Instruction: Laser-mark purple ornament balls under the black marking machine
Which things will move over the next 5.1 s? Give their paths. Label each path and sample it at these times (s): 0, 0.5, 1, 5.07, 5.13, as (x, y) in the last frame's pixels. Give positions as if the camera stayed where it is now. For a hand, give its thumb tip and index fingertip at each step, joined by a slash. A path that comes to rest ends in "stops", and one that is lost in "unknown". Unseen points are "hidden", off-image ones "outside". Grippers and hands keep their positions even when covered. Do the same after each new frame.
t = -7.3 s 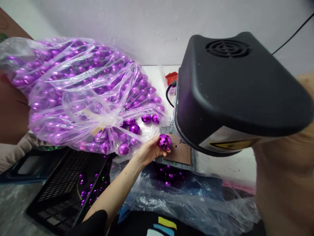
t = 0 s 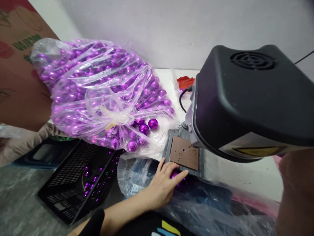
purple ornament ball: (153, 124) (155, 123) (176, 142) hidden hidden
purple ornament ball: (144, 129) (144, 129) (144, 129) (174, 142) (178, 144)
left hand: (174, 190)/(188, 173) (160, 123)/(154, 120) (178, 145)/(177, 137) (179, 148)/(177, 135) (182, 150)/(179, 137)

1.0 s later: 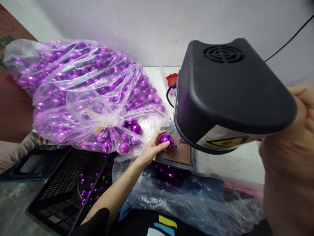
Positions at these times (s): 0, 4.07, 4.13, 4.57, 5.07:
purple ornament ball: (136, 129) (165, 140) (169, 141) (178, 146) (178, 146)
left hand: (170, 143)/(168, 134) (170, 145)/(168, 133) (174, 147)/(171, 135) (182, 153)/(180, 141) (184, 152)/(182, 141)

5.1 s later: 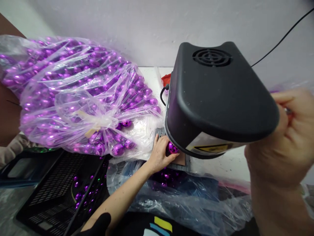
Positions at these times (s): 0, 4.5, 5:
left hand: (179, 154)/(177, 142) (148, 124)/(149, 117) unknown

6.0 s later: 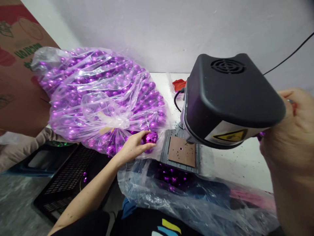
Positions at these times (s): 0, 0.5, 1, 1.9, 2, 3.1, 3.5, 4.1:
red machine lever handle: (291, 104) (291, 102) (291, 102) (294, 104) (294, 104) (294, 104) (286, 161) (249, 177)
purple ornament ball: (152, 138) (171, 149) (175, 146) (176, 142) (174, 142) (182, 148) stops
left hand: (154, 144)/(153, 134) (173, 153)/(173, 141) (181, 152)/(177, 139) (182, 148)/(179, 138) (180, 146)/(177, 136) (188, 154)/(187, 145) (188, 154)/(187, 142) (187, 154)/(187, 142)
right hand: (262, 95)/(253, 106) (270, 95)/(254, 105) (278, 93)/(254, 103) (265, 95)/(255, 104) (263, 95)/(256, 104) (276, 96)/(254, 103) (242, 150)/(244, 146) (230, 165)/(231, 164)

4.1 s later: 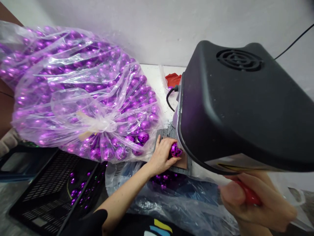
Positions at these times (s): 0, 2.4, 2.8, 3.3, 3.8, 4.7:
red machine lever handle: (246, 191) hidden hidden hidden hidden outside
purple ornament ball: (143, 137) (172, 152) (172, 147) (172, 146) (167, 155) (167, 148)
left hand: (180, 157)/(179, 143) (178, 158)/(173, 145) (178, 151)/(174, 140) (174, 146)/(175, 141) (168, 158)/(167, 148) (169, 152)/(165, 139)
right hand: (225, 176)/(226, 175) (288, 108)/(256, 114) (275, 101)/(259, 113) (279, 101)/(260, 111) (270, 103)/(261, 115) (306, 101)/(258, 112)

